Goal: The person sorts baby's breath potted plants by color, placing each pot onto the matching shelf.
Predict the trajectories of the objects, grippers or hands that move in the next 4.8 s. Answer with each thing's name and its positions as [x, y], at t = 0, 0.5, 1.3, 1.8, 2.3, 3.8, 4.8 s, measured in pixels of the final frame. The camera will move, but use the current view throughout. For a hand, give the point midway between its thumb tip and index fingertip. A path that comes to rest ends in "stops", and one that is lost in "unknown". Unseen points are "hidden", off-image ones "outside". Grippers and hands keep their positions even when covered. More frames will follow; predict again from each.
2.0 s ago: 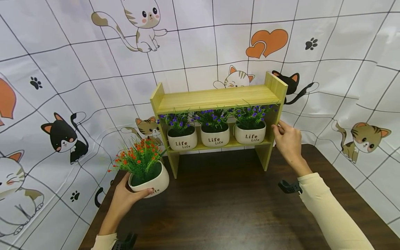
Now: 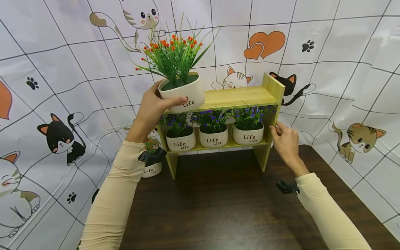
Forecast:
white pot of orange baby's breath: [180, 78] [189, 75] [190, 79] stops
left hand: [177, 89] [181, 83] [183, 88] [180, 87] [177, 81] [127, 115] [128, 158]

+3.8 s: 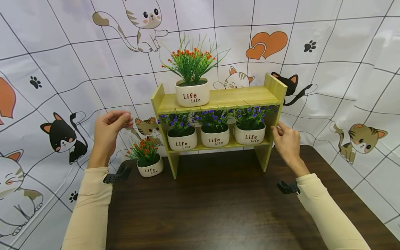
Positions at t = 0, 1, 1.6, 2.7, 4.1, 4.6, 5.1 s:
white pot of orange baby's breath: [148, 159] [148, 159] [150, 157] [149, 161] [140, 152] [146, 142] [163, 125]
left hand: [129, 114] [130, 158] [138, 163] [146, 165] [139, 159] [146, 149] [161, 134]

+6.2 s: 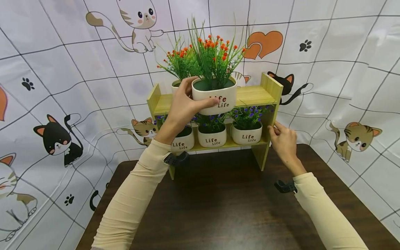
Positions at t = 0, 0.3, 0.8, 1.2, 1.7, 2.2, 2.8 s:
white pot of orange baby's breath: [214, 79] [223, 72] [229, 68] [229, 67] [229, 75] stops
left hand: [206, 88] [215, 80] [222, 75] [223, 76] [224, 87] [219, 82] [217, 76]

